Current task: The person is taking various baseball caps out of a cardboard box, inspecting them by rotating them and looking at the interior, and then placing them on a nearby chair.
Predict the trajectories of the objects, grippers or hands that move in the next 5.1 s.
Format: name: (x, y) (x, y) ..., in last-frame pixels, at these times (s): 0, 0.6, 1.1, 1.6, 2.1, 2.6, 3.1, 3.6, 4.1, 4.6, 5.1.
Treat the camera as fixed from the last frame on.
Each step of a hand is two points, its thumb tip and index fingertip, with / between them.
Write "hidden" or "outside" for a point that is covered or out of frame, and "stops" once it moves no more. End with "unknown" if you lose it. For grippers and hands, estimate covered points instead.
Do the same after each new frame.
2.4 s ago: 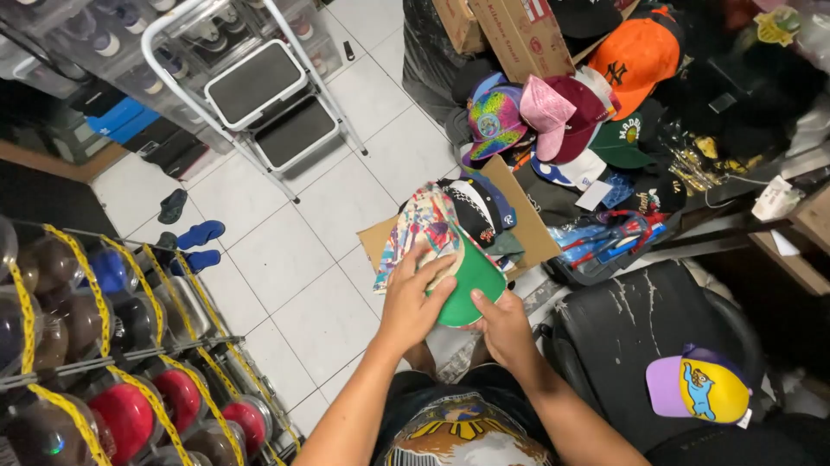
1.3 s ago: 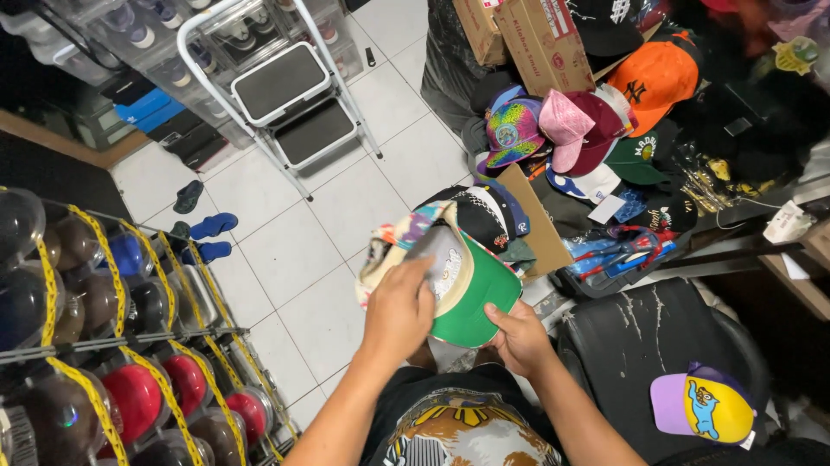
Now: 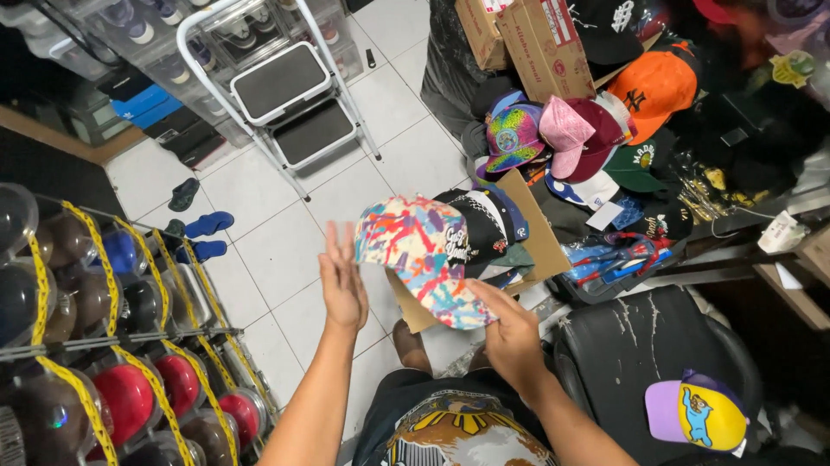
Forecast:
multicolor paint-splatter cap: (421, 256) (421, 265) (453, 289) (455, 281) (421, 252) (488, 244) (691, 397) (679, 417) (694, 410) stops
black New York Yankees script cap: (477, 233) (477, 233) (477, 233) (477, 233) (477, 233) (477, 233) (477, 233) (477, 233) (477, 233) (467, 236) (465, 205)
left hand: (320, 255)/(331, 224) (369, 264)/(404, 249) (403, 263)/(431, 260) (411, 257)/(433, 257) (372, 251)/(395, 246) (414, 238)/(442, 247) (454, 299)/(453, 304) (439, 324)/(431, 325) (437, 289)/(429, 289) (426, 274)/(423, 279) (435, 240)/(434, 246)
right hand: (498, 315)/(471, 284) (496, 307)/(481, 265) (514, 240)/(475, 244) (501, 233)/(471, 237) (463, 298)/(479, 267) (521, 298)/(533, 277) (658, 419)/(657, 418) (657, 448)/(654, 441) (603, 354)/(607, 348) (512, 294)/(511, 289) (479, 259)/(485, 245)

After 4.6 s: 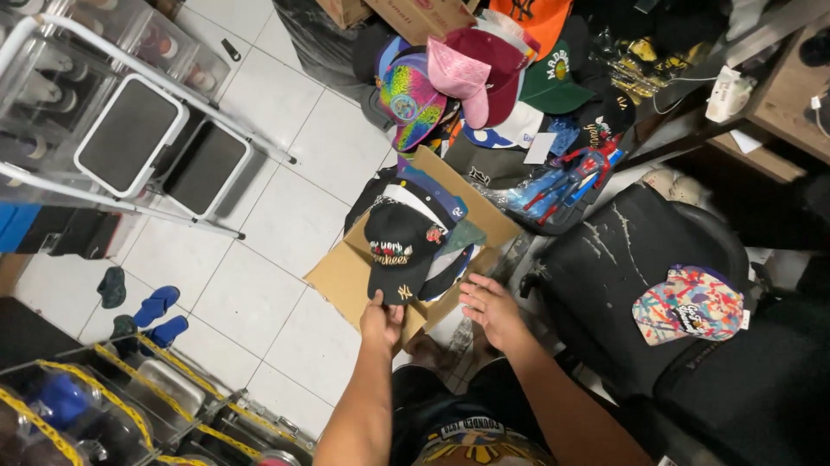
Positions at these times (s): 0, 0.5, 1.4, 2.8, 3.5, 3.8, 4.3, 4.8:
black New York Yankees script cap: (399, 249) (370, 248) (331, 293) (378, 343) (333, 360) (383, 369) (397, 351) (400, 325)
left hand: (381, 291)/(380, 299) (360, 286)/(361, 293) (341, 322)/(351, 287) (275, 333)/(287, 329) (299, 351)/(355, 319) (343, 354)/(373, 325) (345, 330)/(380, 310) (350, 321)/(373, 306)
right hand: (472, 285)/(471, 275) (420, 276)/(422, 251) (397, 352)/(396, 299) (460, 302)/(446, 285) (400, 434)/(377, 367) (454, 275)/(417, 266) (465, 242)/(415, 258) (485, 240)/(459, 239)

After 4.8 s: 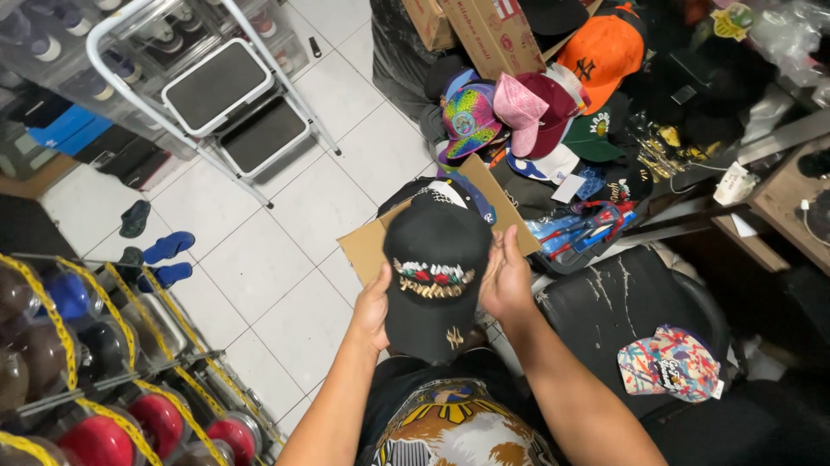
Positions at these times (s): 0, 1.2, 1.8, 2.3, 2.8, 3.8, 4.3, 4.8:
black New York Yankees script cap: (434, 274) (683, 377) (663, 363) stops
dark LA cap with black-and-white patterned back: (442, 194) (442, 194) (442, 194) (433, 220) (448, 234) (358, 175) (362, 200) (369, 218)
left hand: (390, 264)/(410, 260) (449, 351)/(442, 343) (417, 278)/(418, 281) (405, 258)/(405, 262) (451, 290)/(439, 297) (336, 225)/(338, 219) (343, 247)/(341, 236) (412, 254)/(396, 231)
right hand: (518, 232)/(493, 229) (661, 405)/(659, 394) (584, 362)/(587, 355) (521, 340)/(522, 331) (467, 276)/(467, 267) (416, 216)/(417, 187) (426, 246)/(435, 206) (417, 255)/(413, 239)

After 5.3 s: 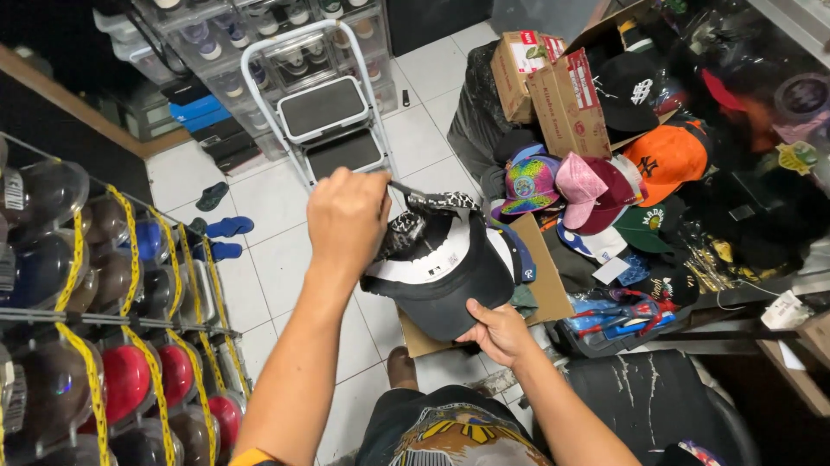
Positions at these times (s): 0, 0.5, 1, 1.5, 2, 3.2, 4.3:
dark LA cap with black-and-white patterned back: (434, 259) (435, 247) (419, 239) (433, 236) (618, 342) outside (678, 447)
white LA cap: (501, 250) (501, 250) (501, 250) (501, 250) (501, 250) (501, 250) (482, 263)
left hand: (382, 188)/(384, 182) (443, 265)/(448, 259) (401, 266)/(419, 256) (392, 265)/(428, 257) (454, 324)/(456, 326) (418, 404)/(414, 394) (477, 301)/(470, 292)
right hand: (470, 306)/(462, 294) (468, 305)/(463, 294) (436, 332)/(446, 274) (477, 306)/(491, 277) (588, 401)/(607, 400) outside (531, 352)/(529, 349)

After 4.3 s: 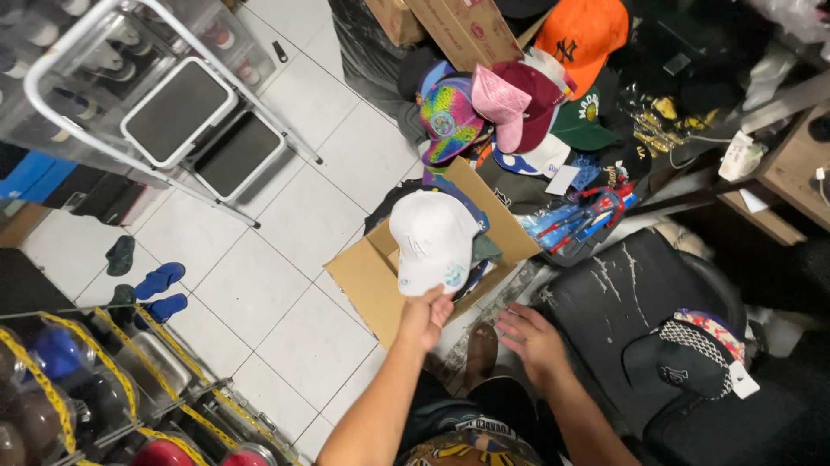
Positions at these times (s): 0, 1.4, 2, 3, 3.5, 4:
white LA cap: (432, 241) (308, 245) (324, 253) (322, 308) (325, 259) (325, 275)
left hand: (443, 286)/(432, 273) (325, 310)/(316, 296) (384, 317)/(366, 276) (193, 262)/(194, 246) (370, 339)/(351, 288) (285, 307)/(324, 266)
right hand: (515, 316)/(512, 307) (386, 260)/(386, 228) (380, 290)/(380, 276) (383, 315)/(381, 292) (394, 292)/(386, 297) (399, 296)/(413, 242)

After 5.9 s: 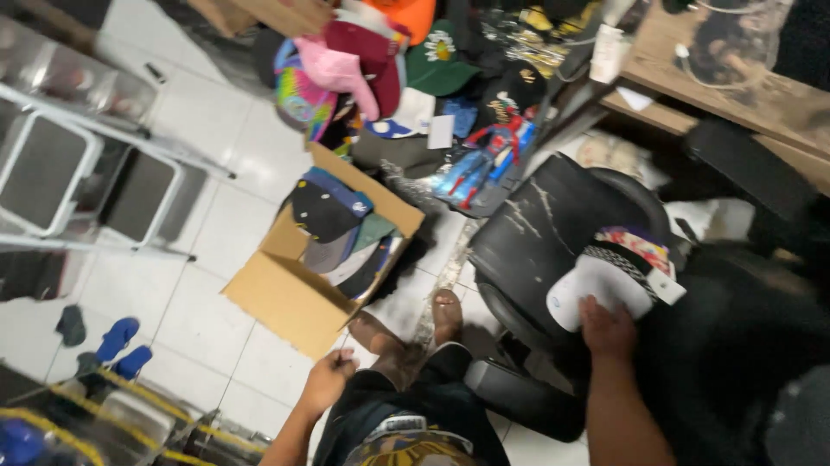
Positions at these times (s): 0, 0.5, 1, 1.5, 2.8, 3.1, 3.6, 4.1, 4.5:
black A-logo cap with gray and yellow brim: (323, 220) (313, 222) (286, 221) (115, 270) (0, 397) outside (22, 406) outside outside
left hand: (355, 363)/(353, 356) (307, 263)/(314, 274) (318, 260)/(308, 266) (229, 308)/(212, 292) (87, 362)/(72, 358) outside (91, 379)/(99, 373) (43, 411)/(1, 419) outside
right hand: (584, 302)/(606, 300) (513, 345)/(516, 333) (427, 315)/(432, 299) (262, 286)/(265, 230) (190, 341)/(191, 311) (199, 344)/(194, 321) (210, 349)/(198, 325) (218, 349)/(206, 337) (226, 337)/(210, 315)

